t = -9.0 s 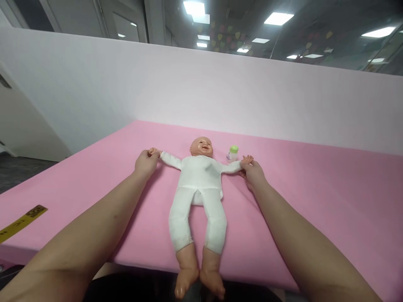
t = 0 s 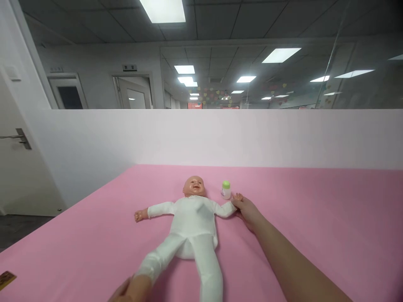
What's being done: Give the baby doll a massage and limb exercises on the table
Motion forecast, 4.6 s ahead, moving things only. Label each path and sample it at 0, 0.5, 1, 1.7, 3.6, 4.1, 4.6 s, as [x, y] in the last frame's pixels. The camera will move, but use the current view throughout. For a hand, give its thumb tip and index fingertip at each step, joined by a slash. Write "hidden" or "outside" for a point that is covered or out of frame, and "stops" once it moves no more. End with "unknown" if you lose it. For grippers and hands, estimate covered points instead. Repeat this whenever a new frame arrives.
right hand: [231, 200]/[230, 197] [231, 201]/[231, 196] [231, 199]/[232, 195] [204, 216]/[195, 209] [208, 215]/[201, 205] unknown

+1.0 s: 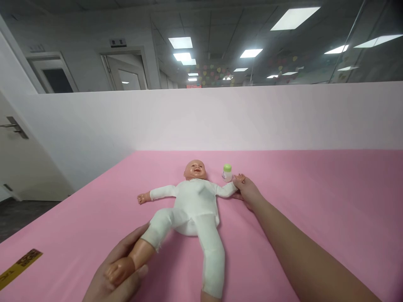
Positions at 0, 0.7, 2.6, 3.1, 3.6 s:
left hand: [146, 256]/[145, 226] [182, 201]/[180, 187] [177, 206]/[174, 191] unknown
right hand: [233, 180]/[234, 177] [206, 197]/[196, 191] [209, 196]/[202, 187] unknown

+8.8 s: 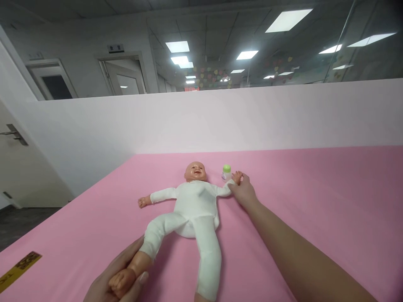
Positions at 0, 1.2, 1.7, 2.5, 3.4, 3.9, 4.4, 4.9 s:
right hand: [230, 184]/[240, 173] [216, 190]/[215, 184] [233, 184]/[234, 183] [210, 200]/[199, 195] [237, 180]/[241, 175] [239, 183]/[246, 176] [238, 187]/[242, 179] [237, 187]/[239, 181]

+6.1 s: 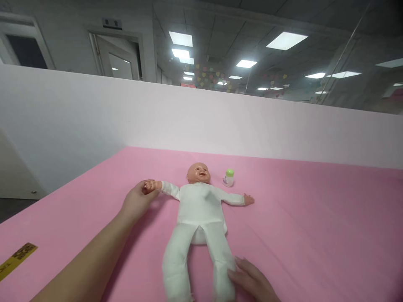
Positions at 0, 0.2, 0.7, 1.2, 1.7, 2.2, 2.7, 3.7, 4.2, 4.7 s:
left hand: [159, 189]/[156, 185] [170, 189]/[170, 185] [194, 196]/[195, 184] [192, 199]/[196, 186] [192, 200]/[197, 186] [167, 183]/[167, 183] [177, 185]/[175, 182] [178, 187]/[178, 181] [171, 184]/[170, 185] [184, 194]/[189, 183]

